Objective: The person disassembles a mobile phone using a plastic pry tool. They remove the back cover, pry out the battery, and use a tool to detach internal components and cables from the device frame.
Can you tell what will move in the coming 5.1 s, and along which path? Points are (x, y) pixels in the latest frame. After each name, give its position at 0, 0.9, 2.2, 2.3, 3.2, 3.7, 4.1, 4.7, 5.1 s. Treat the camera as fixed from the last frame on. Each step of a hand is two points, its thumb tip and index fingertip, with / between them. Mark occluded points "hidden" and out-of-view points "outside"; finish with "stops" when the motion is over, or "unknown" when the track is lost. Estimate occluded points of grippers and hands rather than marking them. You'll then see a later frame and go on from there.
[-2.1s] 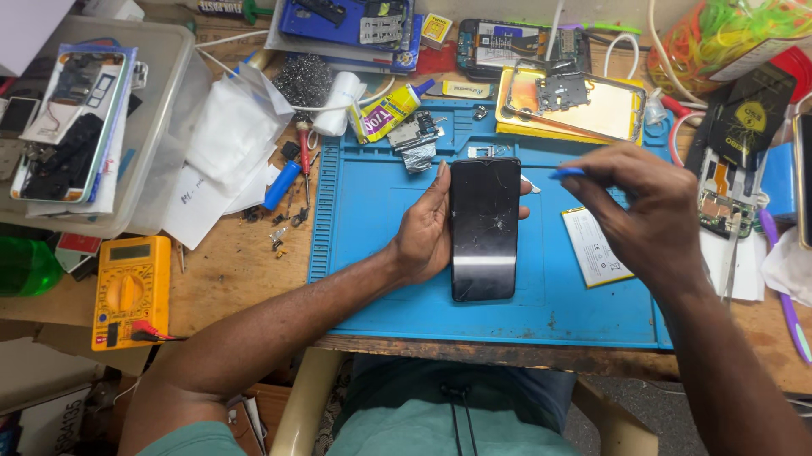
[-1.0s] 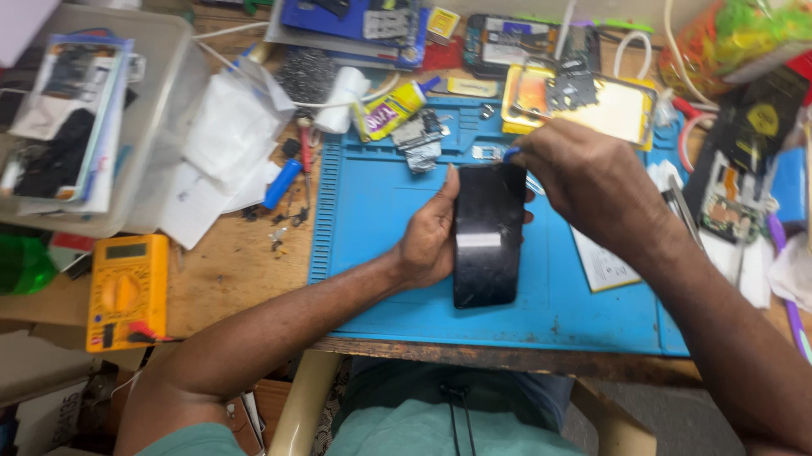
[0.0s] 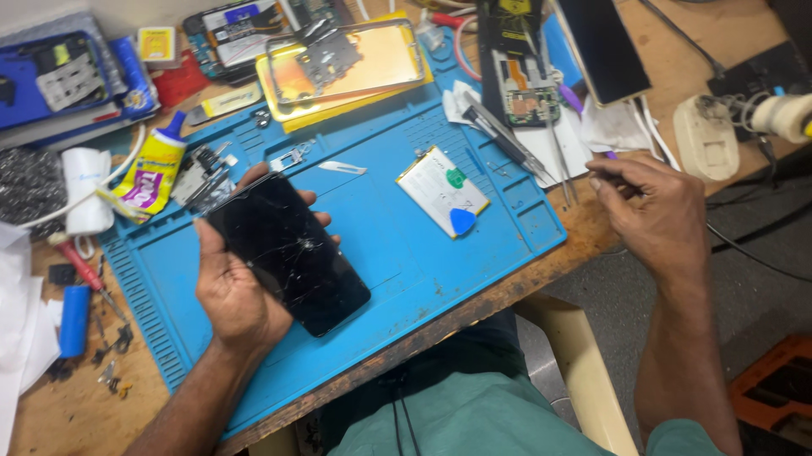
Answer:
black smartphone with cracked screen: (289, 255) (320, 286) (308, 281) (311, 281) (344, 264) (337, 261) (338, 271) (312, 246) (299, 246)
black plastic card with yellow ESD print: (511, 18) (511, 18) (508, 285) (554, 223) (401, 46) (378, 100) (384, 171) (397, 68) (390, 69)
left hand: (189, 220)/(264, 168) (214, 249)/(295, 190) (205, 234)/(289, 181) (213, 237)/(295, 185) (287, 184)/(372, 192) (278, 181)/(363, 192) (278, 192)/(360, 194) (208, 211)/(281, 163) (198, 215)/(268, 166)
right hand: (604, 181)/(602, 163) (651, 126)/(626, 85) (462, 322)/(471, 284) (472, 295)/(485, 258) (377, 177)/(377, 156) (361, 178)/(360, 160) (358, 201)/(361, 183) (332, 196)/(325, 185) (318, 197)/(315, 188)

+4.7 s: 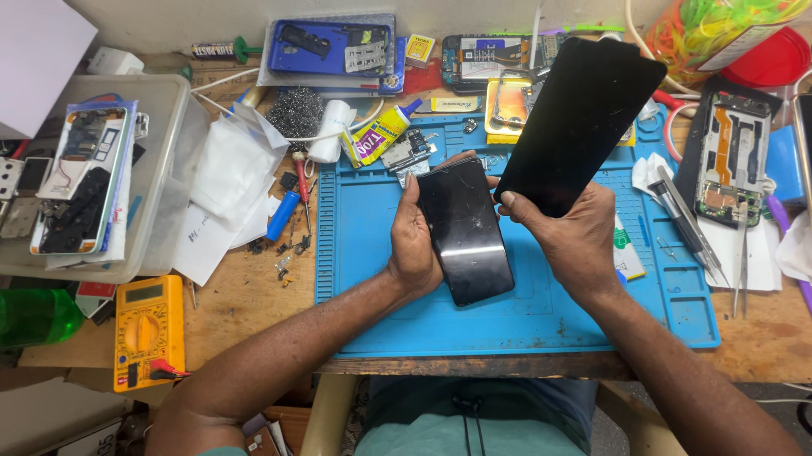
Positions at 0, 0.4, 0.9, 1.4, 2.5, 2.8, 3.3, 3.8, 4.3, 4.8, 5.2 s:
black smartphone with cracked screen: (466, 232) (455, 228) (456, 229) (460, 236) (461, 249) (464, 262) (453, 276) (453, 279) (449, 273) (429, 248) (450, 262)
black plastic card with yellow ESD print: (580, 124) (561, 121) (554, 116) (542, 83) (435, 95) (403, 141) (364, 251) (375, 275) (397, 191) (553, 174) (598, 209)
left hand: (409, 173)/(473, 161) (400, 174)/(462, 159) (402, 175)/(465, 158) (408, 178)/(483, 184) (414, 180)/(490, 200) (432, 190)/(494, 202) (437, 225)/(477, 226) (428, 207)/(479, 205) (418, 202)/(483, 201) (389, 220)/(478, 191) (416, 242)/(500, 210)
right hand: (508, 199)/(505, 188) (493, 196)/(492, 188) (489, 191)/(494, 188) (484, 170)/(488, 156) (446, 179)/(448, 179) (448, 193)/(439, 182) (415, 227)/(424, 222) (416, 240)/(410, 233) (416, 202)/(424, 195) (541, 168)/(554, 163) (548, 202)/(548, 196)

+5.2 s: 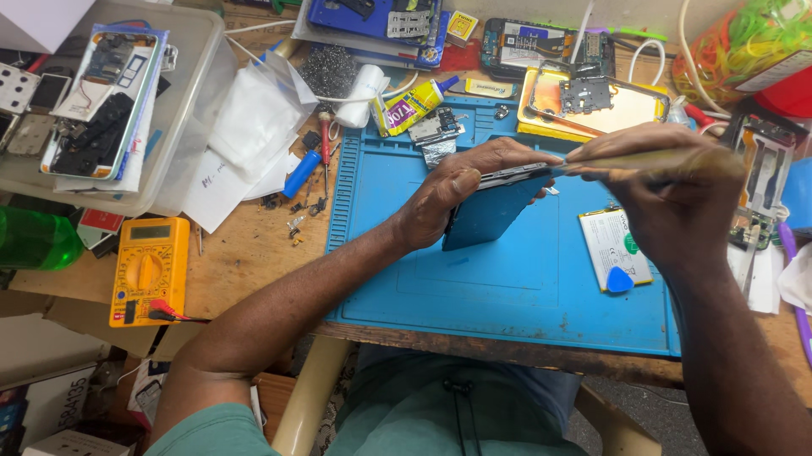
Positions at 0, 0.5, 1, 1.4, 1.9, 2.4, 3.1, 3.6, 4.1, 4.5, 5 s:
black smartphone with cracked screen: (491, 208) (525, 204) (543, 200) (541, 202) (519, 242) (540, 227) (507, 205) (506, 198) stops
black plastic card with yellow ESD print: (653, 163) (709, 178) (717, 314) (737, 280) (638, 262) (641, 226) (579, 269) (545, 259) stops
left hand: (469, 177)/(544, 167) (538, 175)/(593, 174) (550, 158)/(612, 170) (555, 144)/(609, 163) (608, 233)/(555, 225) (521, 236)/(543, 206) (489, 228)/(517, 184) (486, 220)/(514, 178) stops
right hand: (599, 159)/(601, 152) (594, 201)/(615, 182) (622, 266)/(633, 230) (614, 239)/(629, 220) (578, 271)/(585, 254) (576, 253)/(585, 237) (580, 218)/(582, 197) (569, 220)/(569, 203) stops

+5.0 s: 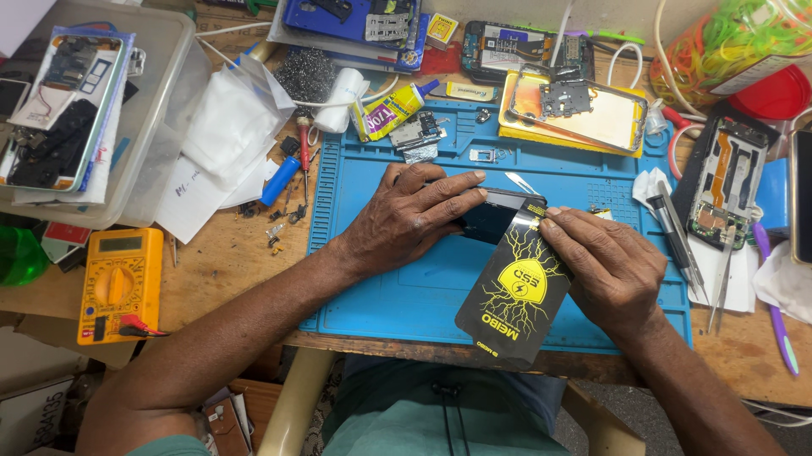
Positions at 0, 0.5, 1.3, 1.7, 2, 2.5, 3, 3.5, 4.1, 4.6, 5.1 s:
black smartphone with cracked screen: (476, 215) (476, 217) (478, 214) (478, 214) (482, 214) (478, 227) (489, 227) (486, 220) (480, 203) (490, 198) (486, 198)
black plastic card with yellow ESD print: (519, 284) (521, 286) (524, 280) (521, 283) (519, 280) (506, 226) (583, 261) (561, 291) (653, 215) (652, 167) (621, 154)
left hand: (457, 236)/(483, 197) (458, 236)/(483, 198) (459, 233)/(485, 194) (459, 234)/(485, 196) (461, 235)/(488, 197) (460, 240)/(487, 204) (462, 241)/(489, 207) (461, 235)/(489, 196) (462, 220)/(480, 180) (479, 162)/(469, 176) (463, 255)/(463, 169)
right hand: (541, 244)/(542, 225) (542, 246)/(543, 227) (543, 243)/(546, 223) (545, 239)/(545, 225) (542, 239)/(543, 225) (547, 220)/(540, 199) (561, 252)/(557, 230) (560, 244)/(570, 227) (567, 209)/(568, 205) (574, 207)/(571, 216) (577, 207)/(578, 220)

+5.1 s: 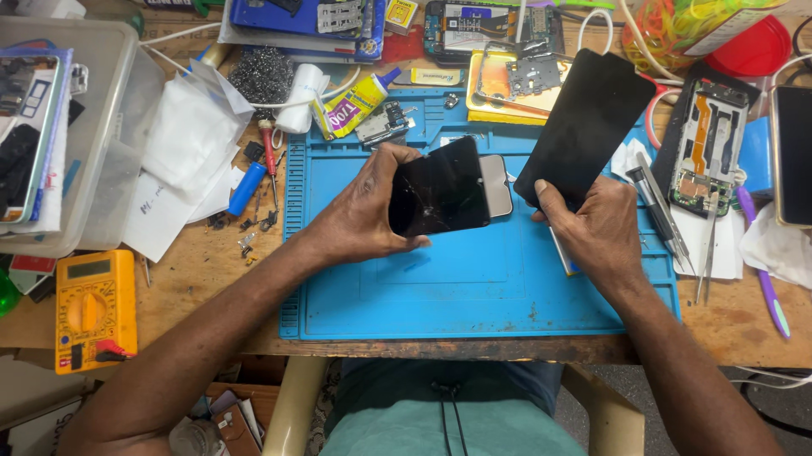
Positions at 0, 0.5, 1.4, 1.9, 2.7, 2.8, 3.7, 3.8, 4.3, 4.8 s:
black smartphone with cracked screen: (444, 190) (434, 187) (417, 186) (415, 183) (410, 179) (409, 179) (413, 175) (414, 174) (411, 179) (410, 183)
black plastic card with yellow ESD print: (584, 130) (537, 119) (466, 131) (512, 106) (509, 104) (501, 106) (499, 101) (503, 98) (513, 97) (511, 104)
left hand: (427, 251)/(417, 162) (413, 236)/(401, 160) (399, 237)/(386, 163) (400, 242)/(381, 159) (399, 242)/(376, 154) (399, 241)/(377, 155) (393, 233)/(378, 152) (392, 234)/(379, 152) (392, 236)/(376, 156) (392, 239)/(373, 159)
right hand: (543, 190)/(547, 203) (518, 173)/(521, 186) (481, 169)/(492, 177) (484, 173)/(516, 204) (478, 175)/(503, 192) (474, 173)/(506, 198) (461, 162)/(482, 177) (464, 162)/(482, 176) (475, 172)/(492, 187) (478, 181)/(488, 189)

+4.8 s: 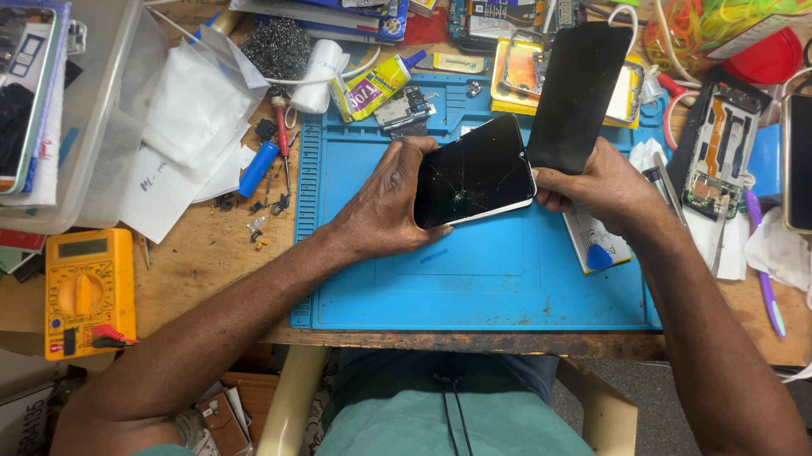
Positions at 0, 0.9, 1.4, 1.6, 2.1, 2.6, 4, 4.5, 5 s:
black smartphone with cracked screen: (473, 174) (482, 178) (492, 144) (523, 153) (517, 164) (503, 177) (487, 175) (492, 171) (503, 173)
black plastic card with yellow ESD print: (577, 99) (677, 118) (665, 201) (663, 208) stops
left hand: (447, 230)/(438, 147) (441, 224)/(442, 141) (452, 191)/(463, 178) (470, 173)/(502, 177) (464, 146)/(537, 156) (443, 154)/(528, 181) (442, 158)/(511, 177) (454, 150)/(519, 186) (505, 190)/(521, 177)
right hand: (533, 175)/(540, 184) (596, 193)/(597, 204) (609, 229)/(637, 196) (546, 224)/(575, 157) (542, 189)/(552, 148) (504, 211)/(505, 196) (486, 226)/(496, 219) (510, 217)/(519, 226) (531, 164)/(543, 131)

